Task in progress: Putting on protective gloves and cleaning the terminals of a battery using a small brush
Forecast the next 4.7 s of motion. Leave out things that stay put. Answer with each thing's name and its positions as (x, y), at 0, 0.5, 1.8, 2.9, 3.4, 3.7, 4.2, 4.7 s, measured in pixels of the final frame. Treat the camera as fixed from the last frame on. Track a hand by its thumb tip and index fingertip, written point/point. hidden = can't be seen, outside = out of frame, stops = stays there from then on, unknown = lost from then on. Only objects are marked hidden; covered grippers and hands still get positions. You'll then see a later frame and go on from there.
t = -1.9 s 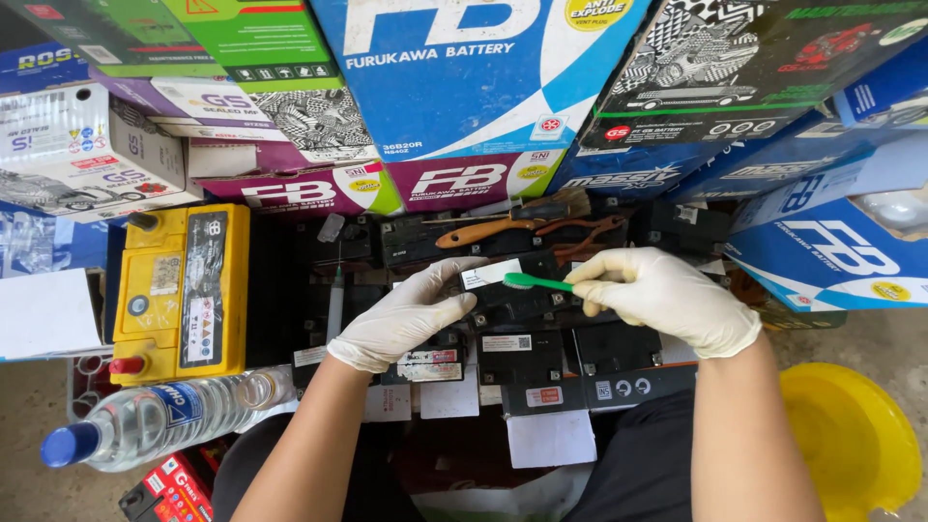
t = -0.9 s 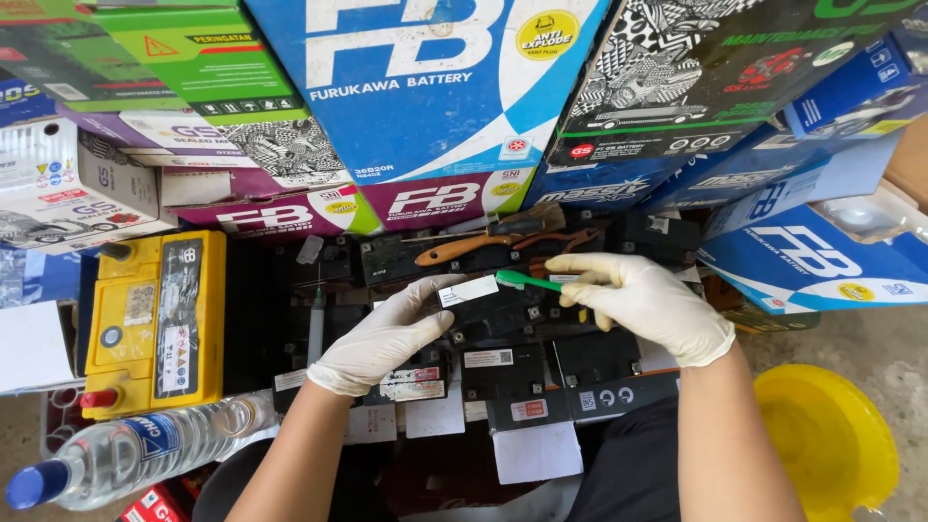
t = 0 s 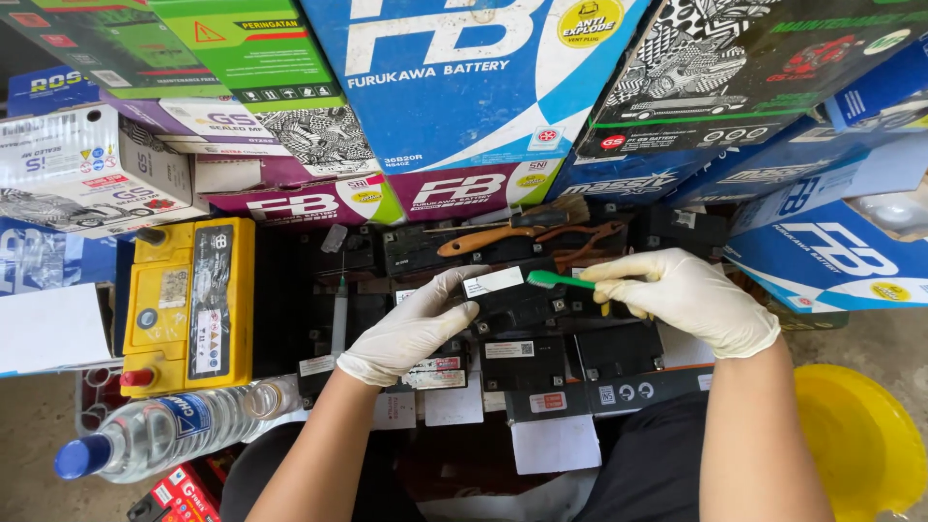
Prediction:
green toothbrush: (583, 284) (573, 293) (572, 284) (496, 300) (542, 283) (539, 288) (561, 277) (557, 281)
right hand: (610, 289)/(580, 278) (593, 298)/(570, 281) (588, 287)/(577, 281) (538, 299)/(530, 283) (551, 298)/(537, 279) (551, 303)/(531, 279) (575, 286)/(556, 268) (568, 293)/(550, 273)

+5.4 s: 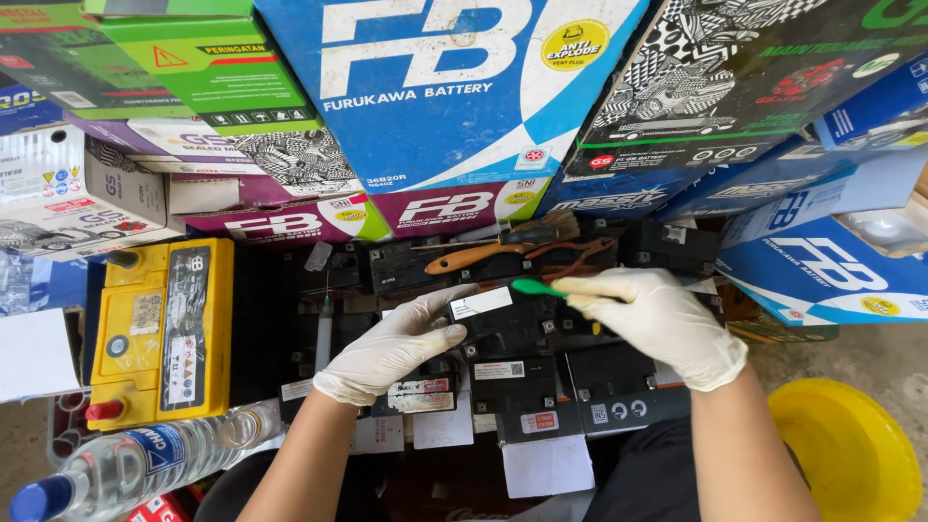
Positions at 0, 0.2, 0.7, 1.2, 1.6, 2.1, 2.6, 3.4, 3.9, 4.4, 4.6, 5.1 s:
green toothbrush: (564, 296) (571, 297) (570, 299) (572, 288) (562, 300) (574, 300) (579, 293) (555, 319) (559, 313) (566, 328) (554, 334) (570, 329)
right hand: (571, 302)/(556, 281) (589, 302)/(566, 280) (591, 308)/(568, 287) (587, 298)/(566, 276) (574, 313)/(554, 288) (590, 308)/(567, 287) (598, 301)/(577, 285) (567, 328)/(546, 308) (574, 323)/(555, 306) (586, 339)/(559, 321) (571, 342)/(546, 326) (589, 338)/(565, 322)

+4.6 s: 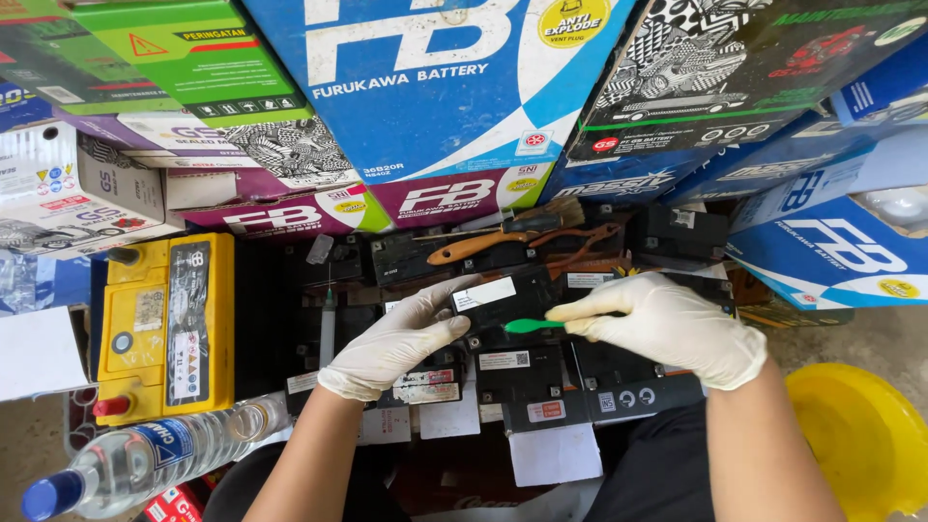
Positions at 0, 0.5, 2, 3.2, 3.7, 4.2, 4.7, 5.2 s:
green toothbrush: (558, 323) (574, 318) (532, 336) (572, 342) (509, 358) (516, 358) (506, 368) (540, 325)
right hand: (575, 332)/(550, 316) (593, 327)/(569, 311) (547, 349)/(523, 330) (583, 375)/(579, 338) (519, 390)/(512, 359) (523, 384)/(523, 357) (518, 393)/(508, 367) (547, 355)/(541, 316)

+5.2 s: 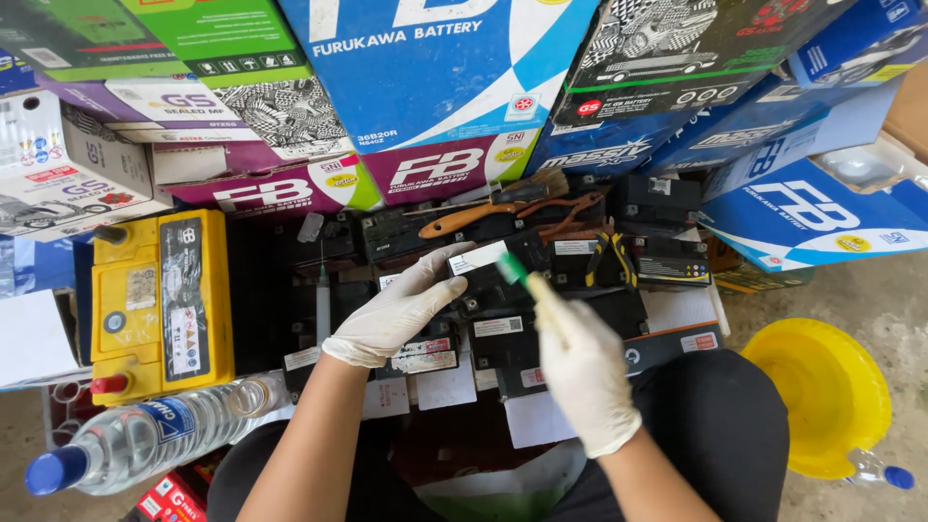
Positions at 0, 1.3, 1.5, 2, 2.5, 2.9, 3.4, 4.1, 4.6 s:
green toothbrush: (535, 287) (560, 244) (552, 254) (543, 261) (549, 267) (555, 267) (577, 249) (571, 262) (565, 280)
right hand: (543, 316)/(535, 278) (577, 271)/(559, 241) (570, 279)/(554, 257) (559, 274)/(543, 272) (569, 289)/(547, 273) (574, 276)/(550, 252) (587, 261)/(579, 241) (585, 273)/(572, 255) (585, 286)/(563, 269)

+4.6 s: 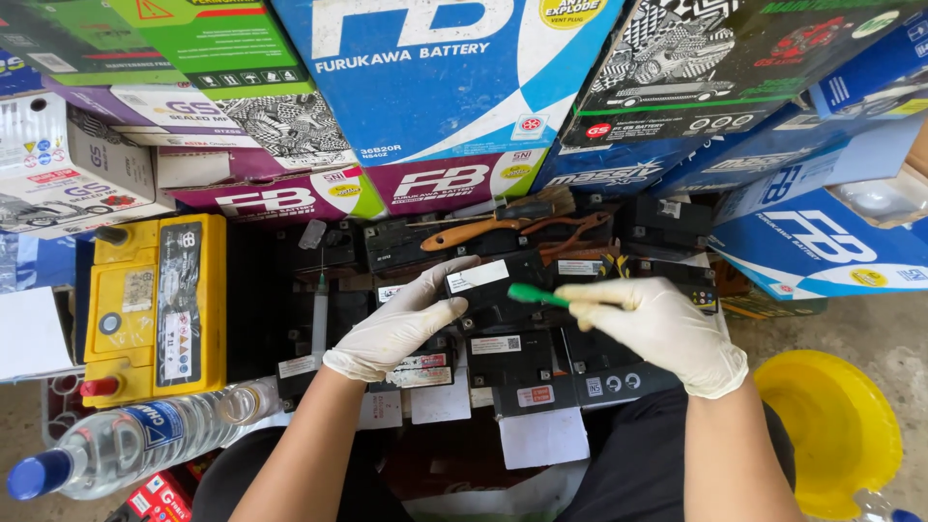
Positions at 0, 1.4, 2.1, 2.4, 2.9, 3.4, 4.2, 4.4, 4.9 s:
green toothbrush: (563, 302) (566, 288) (583, 292) (566, 296) (579, 296) (576, 302) (574, 317) (579, 318) (515, 355)
right hand: (582, 309)/(561, 290) (584, 306)/(569, 286) (603, 304)/(585, 292) (581, 306)/(568, 297) (595, 310)/(579, 297) (594, 314)/(577, 304) (587, 326)/(576, 318) (595, 327)/(586, 320) (529, 381)/(526, 360)

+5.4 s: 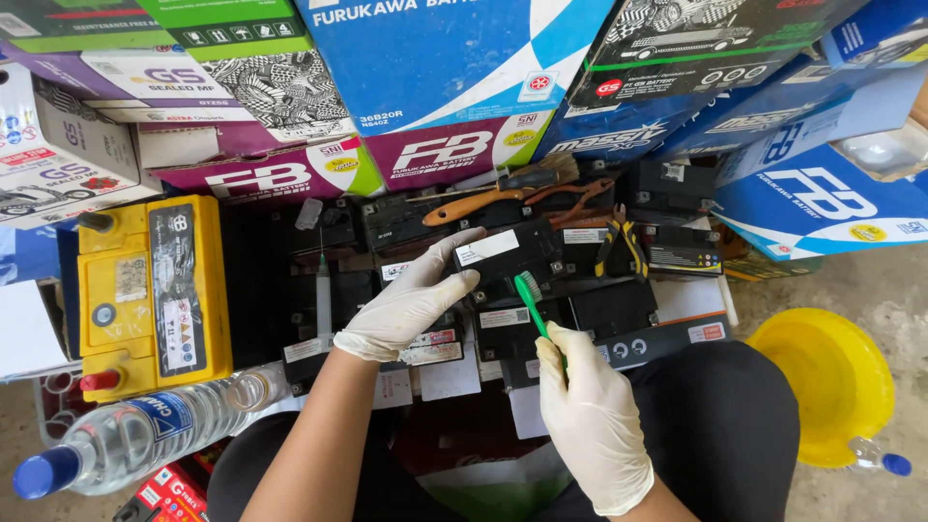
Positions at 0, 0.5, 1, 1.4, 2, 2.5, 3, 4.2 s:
green toothbrush: (539, 322) (534, 316) (513, 339) (499, 334) (473, 336) (515, 333) (523, 323) (555, 317)
right hand: (543, 353)/(549, 330) (534, 346)/(541, 326) (514, 361)/(505, 353) (505, 357)/(503, 341) (470, 359)/(468, 354) (517, 352)/(505, 346) (528, 342)/(514, 333) (555, 333)/(542, 326)

